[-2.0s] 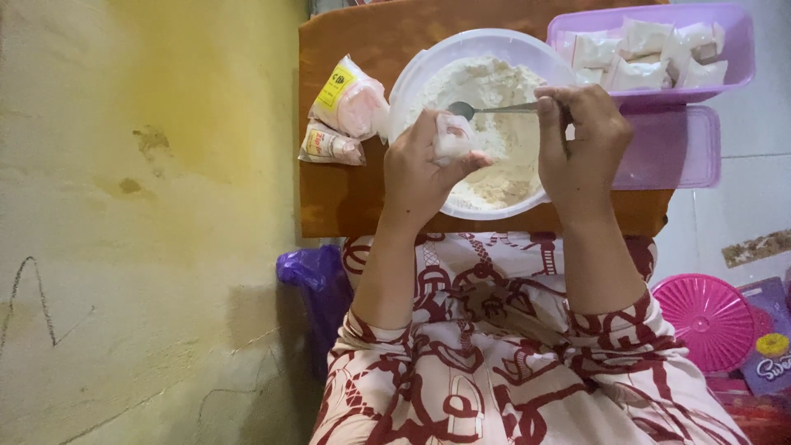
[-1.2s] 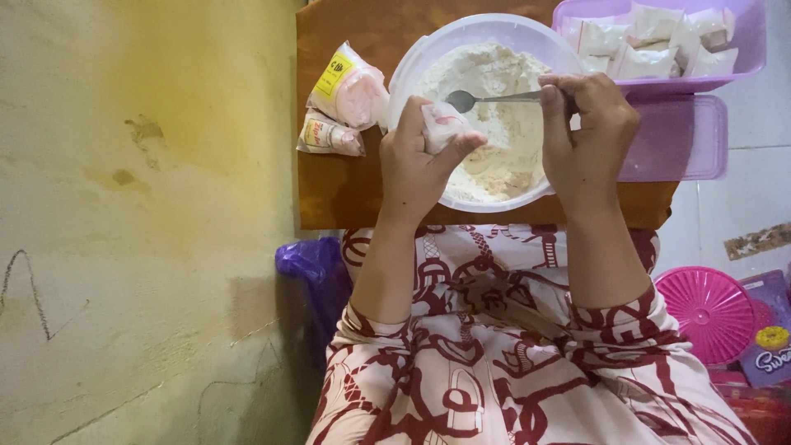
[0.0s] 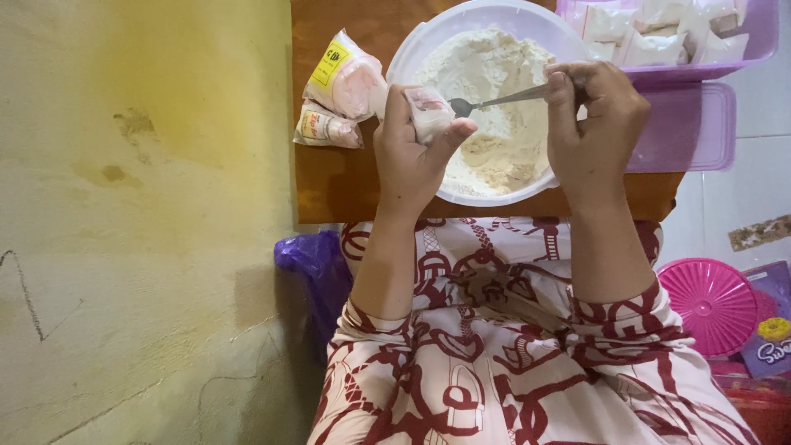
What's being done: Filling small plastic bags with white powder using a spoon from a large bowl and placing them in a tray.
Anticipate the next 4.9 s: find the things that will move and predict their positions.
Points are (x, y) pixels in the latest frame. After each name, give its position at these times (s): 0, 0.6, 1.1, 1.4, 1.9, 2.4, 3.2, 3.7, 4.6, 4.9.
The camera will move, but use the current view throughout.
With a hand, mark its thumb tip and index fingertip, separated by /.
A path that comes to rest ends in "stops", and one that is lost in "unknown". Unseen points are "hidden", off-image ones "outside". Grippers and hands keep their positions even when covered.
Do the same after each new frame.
long metal spoon: (519, 96) (581, 90) (602, 84) (623, 78) (551, 129) (579, 119) (513, 89) (507, 97) (519, 100) (535, 99)
small clear zip bag of white powder: (429, 114) (434, 113) (453, 120) (469, 122) (463, 122) (455, 115) (428, 112) stops
left hand: (475, 126)/(435, 112) (479, 123)/(439, 112) (496, 133)/(447, 106) (502, 139)/(457, 103) (504, 140)/(454, 104) (491, 126)/(451, 92) (466, 126)/(429, 90) (474, 127)/(433, 92) (477, 126)/(439, 108) (477, 126)/(438, 105)
right hand: (558, 74)/(554, 74) (647, 73)/(640, 67) (682, 59)/(673, 59) (745, 55)/(750, 52) (615, 108)/(617, 112) (705, 137)/(699, 140) (548, 82)/(544, 74) (540, 86)/(539, 83) (562, 77)/(557, 74) (592, 75)/(586, 68)

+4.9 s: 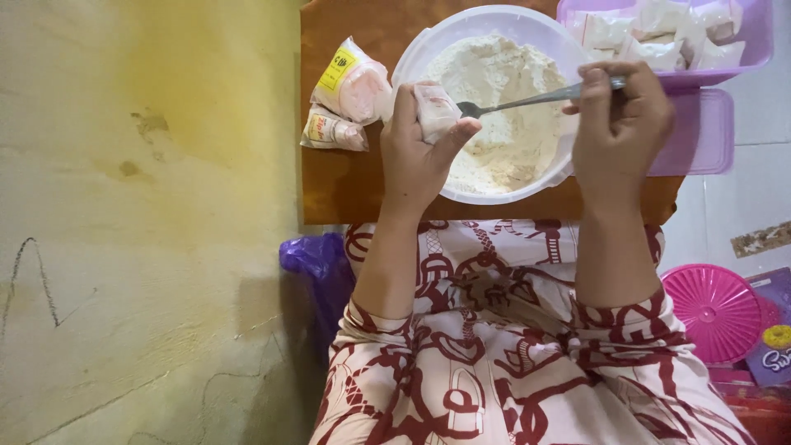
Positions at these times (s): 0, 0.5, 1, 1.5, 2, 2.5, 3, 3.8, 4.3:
long metal spoon: (538, 99) (627, 77) (564, 120) (593, 99) (525, 91) (523, 96) stops
small clear zip bag of white powder: (436, 112) (465, 119) (465, 118) (457, 114) (457, 123) (452, 120) (449, 123) (441, 127) (441, 126)
left hand: (480, 125)/(441, 104) (497, 131)/(456, 98) (499, 133)/(457, 98) (493, 121)/(460, 93) (499, 146)/(457, 107) (480, 122)/(461, 107) (489, 146)/(452, 105) (483, 135)/(444, 109) (477, 130)/(443, 111)
right hand: (594, 75)/(588, 69) (747, 58)/(736, 53) (639, 100)/(640, 110) (717, 130)/(701, 119) (566, 75)/(561, 75) (564, 74)/(554, 82) (569, 70)/(555, 77) (564, 71)/(554, 79) (563, 73)/(553, 78)

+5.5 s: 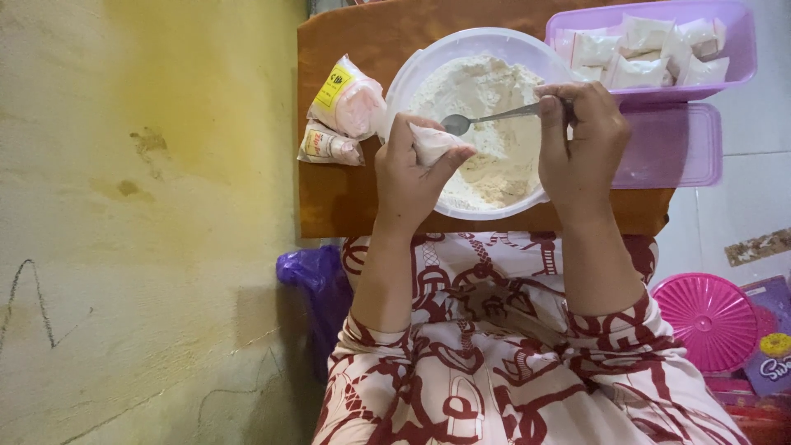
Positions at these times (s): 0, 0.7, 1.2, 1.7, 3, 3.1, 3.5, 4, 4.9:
long metal spoon: (509, 112) (509, 112) (508, 110) (500, 120) (518, 114) (527, 113) (592, 92) (607, 95) (548, 147)
small clear zip bag of white powder: (434, 145) (427, 140) (426, 140) (429, 141) (432, 138) (433, 139) (455, 141) (463, 142) (456, 140)
left hand: (473, 150)/(438, 134) (463, 146)/(428, 129) (462, 145)/(429, 130) (466, 148)/(433, 134) (468, 147)/(436, 133) (469, 147)/(435, 129) (484, 151)/(444, 140) (491, 154)/(456, 137) (483, 148)/(453, 119)
right hand: (553, 90)/(542, 97) (543, 94)/(541, 94) (538, 99)/(534, 95) (524, 110)/(522, 103) (566, 95)/(559, 85) (581, 92)/(572, 84) (692, 64)/(682, 59) (717, 61)/(713, 58) (615, 144)/(620, 154)

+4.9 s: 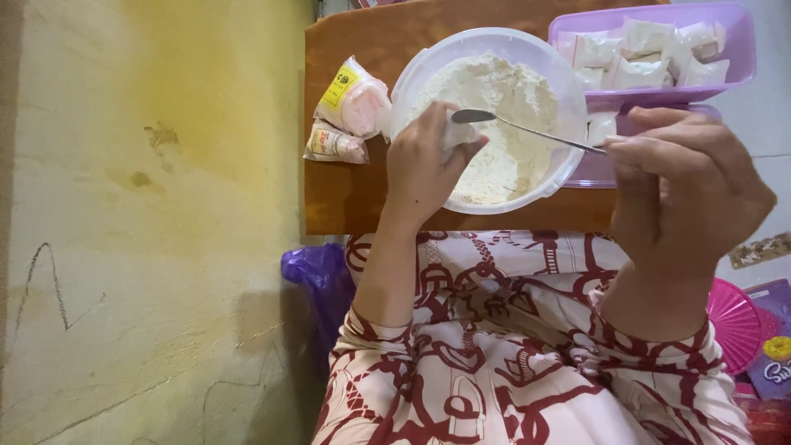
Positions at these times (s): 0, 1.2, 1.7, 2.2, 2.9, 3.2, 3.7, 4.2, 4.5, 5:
long metal spoon: (550, 137) (515, 104) (509, 111) (508, 114) (517, 110) (519, 108) (522, 106) (552, 97) (599, 92) (558, 131)
small clear zip bag of white powder: (459, 132) (442, 130) (447, 132) (449, 133) (447, 134) (446, 132) (447, 132) (451, 134) (457, 138) (458, 141)
left hand: (485, 141)/(456, 111) (473, 141)/(446, 113) (484, 153)/(451, 120) (487, 155)/(454, 120) (486, 155)/(451, 121) (484, 154)/(449, 121) (485, 153)/(448, 120) (488, 155)/(451, 122) (494, 158)/(452, 124) (498, 163)/(453, 128)
right hand: (618, 134)/(622, 144) (542, 92)/(537, 87) (534, 98)/(532, 93) (535, 96)/(531, 94) (551, 91)/(548, 88) (561, 85)/(556, 84) (565, 85)/(558, 83) (610, 87)/(607, 75) (696, 73)/(691, 66) (643, 104)/(632, 116)

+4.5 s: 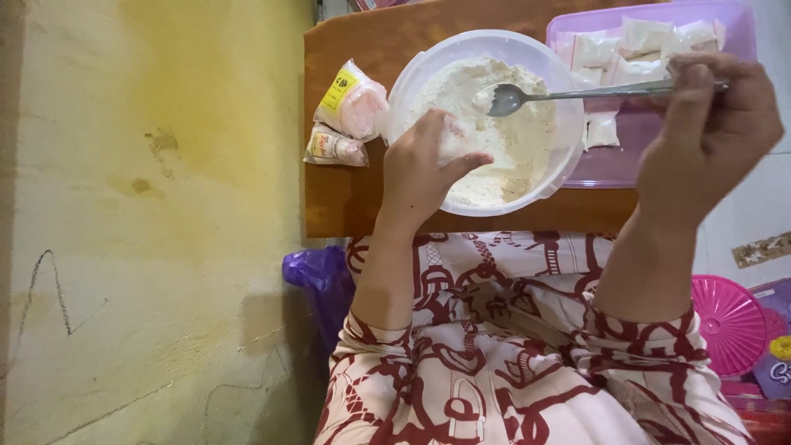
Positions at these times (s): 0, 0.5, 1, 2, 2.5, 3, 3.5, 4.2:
long metal spoon: (598, 91) (557, 132) (584, 134) (525, 148) hidden hidden hidden hidden
small clear zip bag of white powder: (455, 140) (456, 142) (457, 139) (475, 133) (485, 133) (500, 129) (493, 136) (495, 128)
left hand: (492, 160)/(450, 126) (497, 165)/(451, 130) (494, 155)/(452, 126) (502, 147)/(461, 122) (498, 149)/(472, 120) (523, 157)/(488, 104) (487, 120)/(487, 122) (485, 113)/(489, 117)
right hand: (697, 72)/(692, 65) (643, 104)/(632, 116) (681, 157)/(670, 150) (542, 123)/(548, 104) (502, 135)/(509, 137) (532, 112)/(530, 116) (512, 121)/(512, 121) (513, 114)/(515, 111)

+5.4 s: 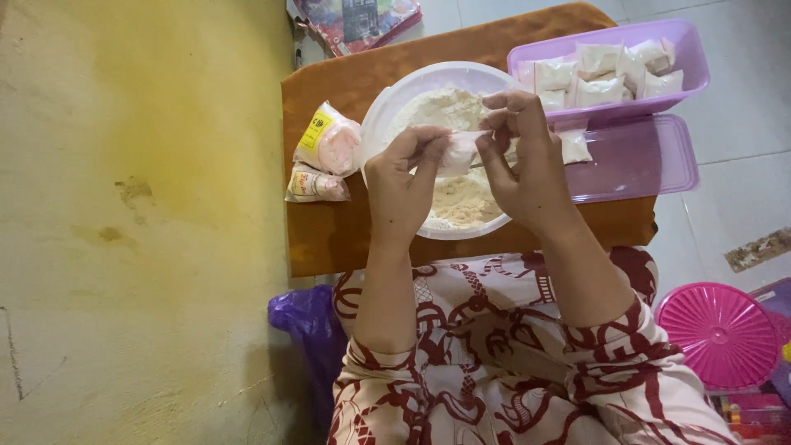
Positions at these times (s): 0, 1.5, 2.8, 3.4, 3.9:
left hand: (441, 138)/(446, 135) (453, 149)/(447, 124) (432, 141)/(408, 156) (445, 146)/(421, 144) (447, 149)/(426, 150)
right hand: (483, 139)/(490, 104) (486, 139)/(484, 117) (478, 146)/(478, 134) stops

